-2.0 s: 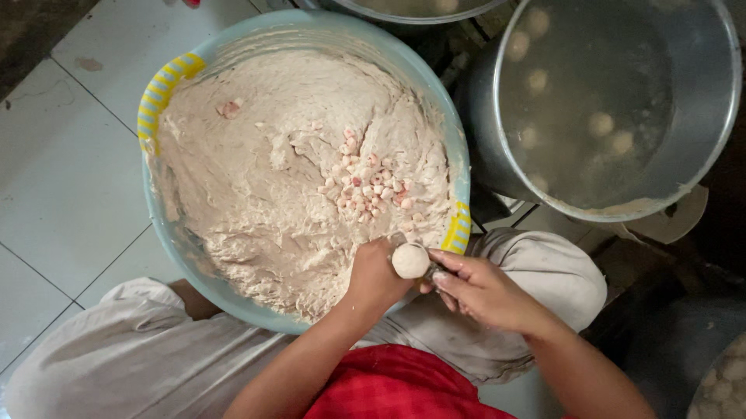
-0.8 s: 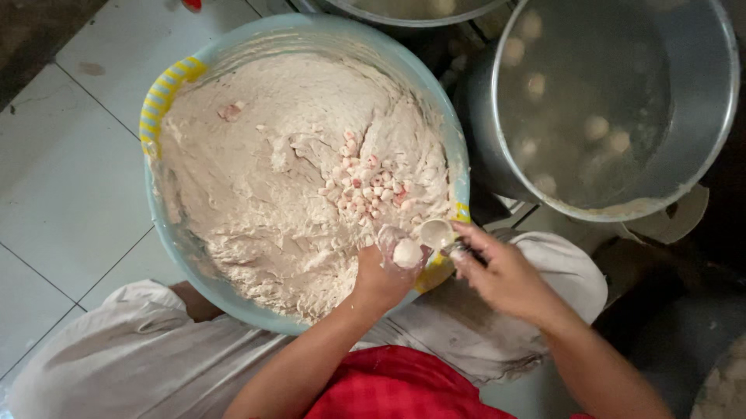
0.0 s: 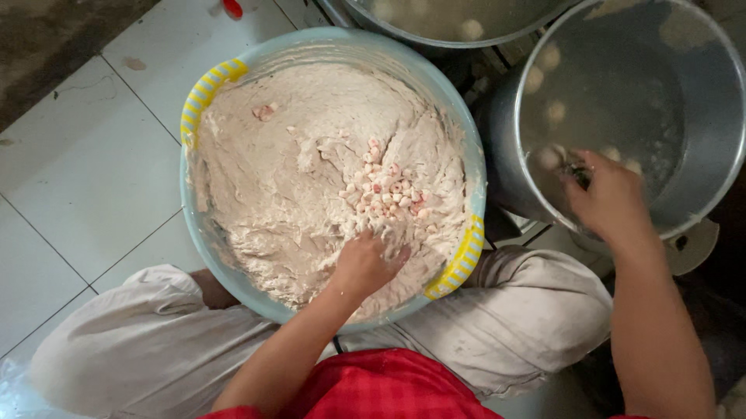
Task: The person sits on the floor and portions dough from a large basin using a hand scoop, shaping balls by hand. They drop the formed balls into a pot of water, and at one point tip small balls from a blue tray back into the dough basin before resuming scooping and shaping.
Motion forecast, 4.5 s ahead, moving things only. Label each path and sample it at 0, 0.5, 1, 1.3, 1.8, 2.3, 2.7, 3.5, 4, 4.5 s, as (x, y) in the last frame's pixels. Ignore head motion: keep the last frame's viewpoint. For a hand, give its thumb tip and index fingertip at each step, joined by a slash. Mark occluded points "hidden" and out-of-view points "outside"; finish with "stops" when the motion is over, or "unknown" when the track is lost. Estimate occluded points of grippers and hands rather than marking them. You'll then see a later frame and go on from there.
metal dough scoop with black handle: (567, 166) (542, 203) (443, 267) (485, 243) (571, 175) (448, 269) (541, 209) (473, 244) (470, 256) (577, 159)
left hand: (410, 251)/(387, 246) (405, 247)/(402, 251) (430, 268)/(417, 259) (417, 271)/(401, 255) (433, 258)/(419, 251) (438, 277)/(425, 261) (433, 272)/(421, 265) (442, 252)/(431, 242) (435, 265)/(412, 253) (443, 256)/(431, 256)
right hand: (570, 178)/(578, 150) (539, 221)/(546, 204) (446, 276)/(439, 245) (496, 248)/(482, 221) (558, 198)/(562, 186) (454, 281)/(440, 252) (545, 214)/(531, 186) (488, 257)/(480, 240) (479, 262)/(461, 232) (571, 169)/(581, 150)

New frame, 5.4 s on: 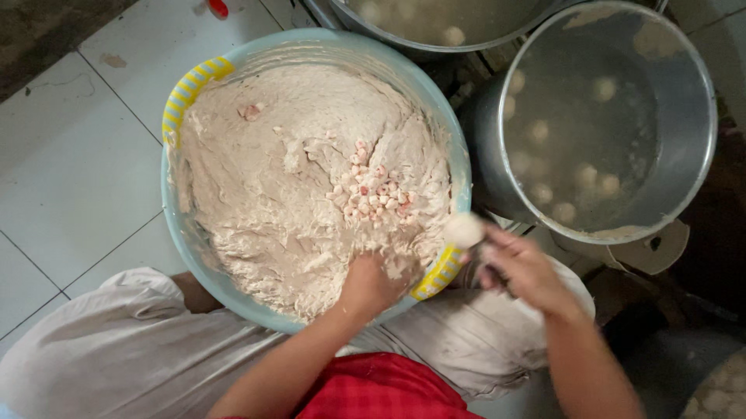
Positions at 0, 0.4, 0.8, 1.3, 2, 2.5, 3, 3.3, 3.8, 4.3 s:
metal dough scoop with black handle: (479, 244) (568, 162) (555, 181) (474, 233) (488, 234) (571, 163) (518, 209) (483, 227) (430, 278) (558, 169)
left hand: (413, 270)/(401, 259) (427, 252)/(430, 243) (423, 251)/(407, 253) (425, 254)/(417, 247) (409, 272)/(394, 260) (399, 253)/(393, 243) (408, 265)/(409, 245) (407, 246)/(411, 244) (423, 282)/(405, 263) (407, 269)/(390, 264)
right hand: (489, 248)/(474, 220) (566, 172)/(578, 146) (549, 204)/(561, 187) (482, 251)/(474, 235) (501, 241)/(489, 213) (563, 179)/(571, 155) (521, 231)/(528, 210) (491, 248)/(488, 232) (440, 286)/(424, 259) (555, 186)/(560, 148)

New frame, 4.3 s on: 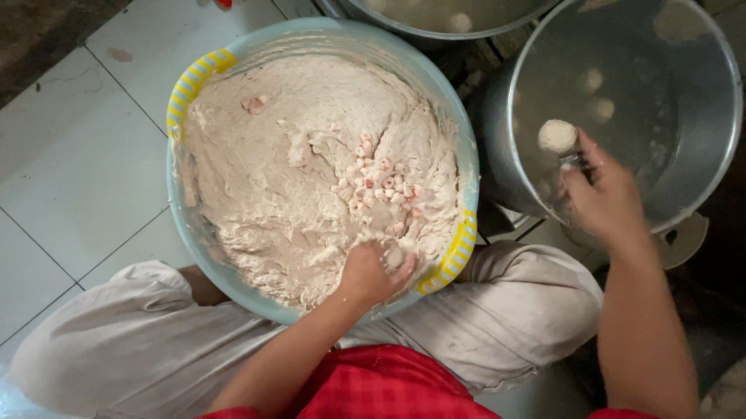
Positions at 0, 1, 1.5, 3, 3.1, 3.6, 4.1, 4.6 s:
metal dough scoop with black handle: (570, 159) (440, 261) (565, 171) (568, 167) (561, 162) (464, 234) (433, 256) (585, 147)
left hand: (413, 262)/(397, 256) (428, 262)/(419, 250) (422, 257)/(401, 249) (401, 239)/(382, 240) (404, 236)/(391, 237) (424, 247)/(412, 244) (413, 253)/(386, 241) (242, 111)/(232, 105)
right hand: (567, 177)/(573, 138) (446, 278)/(436, 242) (557, 186)/(554, 150) (563, 183)/(570, 146) (567, 174)/(574, 146) (481, 252)/(476, 226) (444, 263)/(429, 236) (584, 154)/(601, 118)

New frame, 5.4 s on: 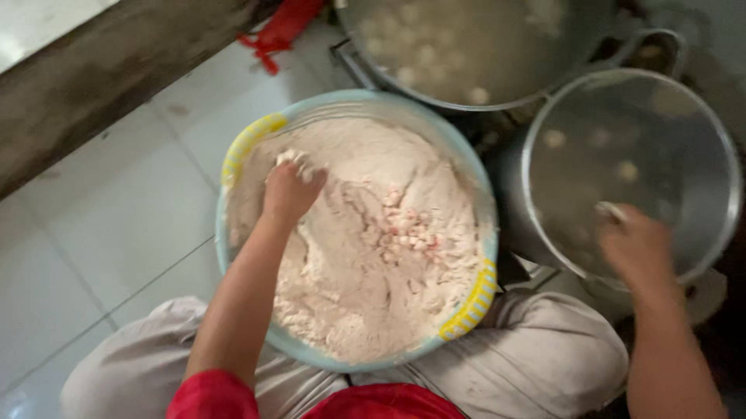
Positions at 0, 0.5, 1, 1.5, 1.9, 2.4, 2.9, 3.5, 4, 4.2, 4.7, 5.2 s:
metal dough scoop with black handle: (612, 214) (591, 230) (565, 234) (454, 312) (528, 267) (595, 215) (476, 282) (471, 285) (571, 239) (592, 234) (495, 277) (457, 317)
left hand: (336, 163)/(317, 160) (401, 281)/(389, 273) (426, 279)/(419, 269) (441, 315)/(426, 297) (413, 298)/(395, 283) (428, 273)/(414, 283) (447, 298)/(435, 281) (384, 295)/(378, 294) (408, 322)/(397, 315) (416, 297)/(405, 294) (441, 302)/(434, 291) (436, 318)/(422, 301)
right hand: (603, 219)/(606, 205) (583, 237)/(595, 215) (564, 259)/(567, 244) (459, 322)/(450, 275) (528, 275)/(517, 243) (588, 235)/(602, 219) (484, 304)/(480, 276) (477, 300)/(474, 271) (570, 251)/(578, 229) (589, 250)/(599, 233) (507, 297)/(506, 281) (466, 324)/(450, 294)

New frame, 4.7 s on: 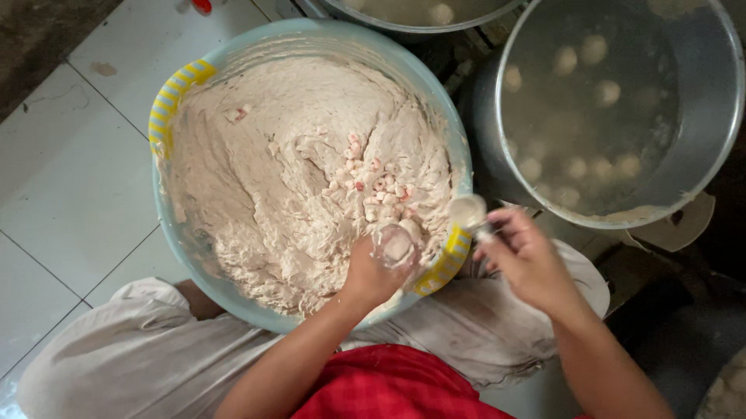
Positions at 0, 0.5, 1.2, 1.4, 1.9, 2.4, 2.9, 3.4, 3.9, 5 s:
metal dough scoop with black handle: (474, 221) (436, 267) (512, 192) (440, 251) (490, 229) (563, 143) (446, 245) (497, 214) (552, 135) (439, 253)
left hand: (418, 253)/(410, 243) (417, 269)/(401, 253) (426, 249)/(415, 240) (430, 254)/(419, 244) (410, 271)/(400, 254) (433, 237)/(418, 239) (436, 244)/(428, 233) (403, 265)/(381, 259) (406, 238)/(391, 232) (426, 251)/(416, 237)
right hand: (487, 240)/(486, 223) (445, 273)/(428, 243) (527, 210)/(526, 183) (455, 268)/(446, 230) (498, 239)/(478, 206) (561, 159)/(569, 136) (455, 263)/(446, 228) (508, 222)/(495, 186) (557, 153)/(565, 129) (446, 264)/(431, 230)

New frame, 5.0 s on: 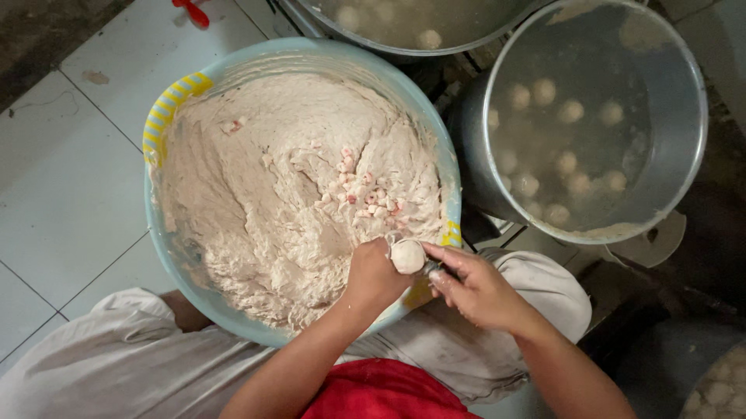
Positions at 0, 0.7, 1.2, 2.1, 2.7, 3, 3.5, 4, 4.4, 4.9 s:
metal dough scoop with black handle: (428, 267) (553, 152) (432, 269) (557, 186) (451, 240) (441, 260) (534, 165) (438, 255) (437, 251) (538, 183)
left hand: (415, 264)/(406, 251) (414, 252)/(403, 244) (419, 268)/(409, 256) (422, 249)/(406, 255) (428, 247)/(416, 236) (427, 264)/(412, 253) (414, 259)/(405, 260) (428, 257)/(423, 252) (398, 280)/(375, 269) (412, 274)/(396, 266)
right hand: (435, 278)/(420, 243) (548, 174)/(555, 146) (438, 280)/(426, 243) (552, 199)/(565, 180) (465, 256)/(460, 234) (447, 273)/(434, 245) (538, 176)/(542, 145) (447, 271)/(442, 235) (439, 257)/(436, 228) (540, 196)/(548, 176)

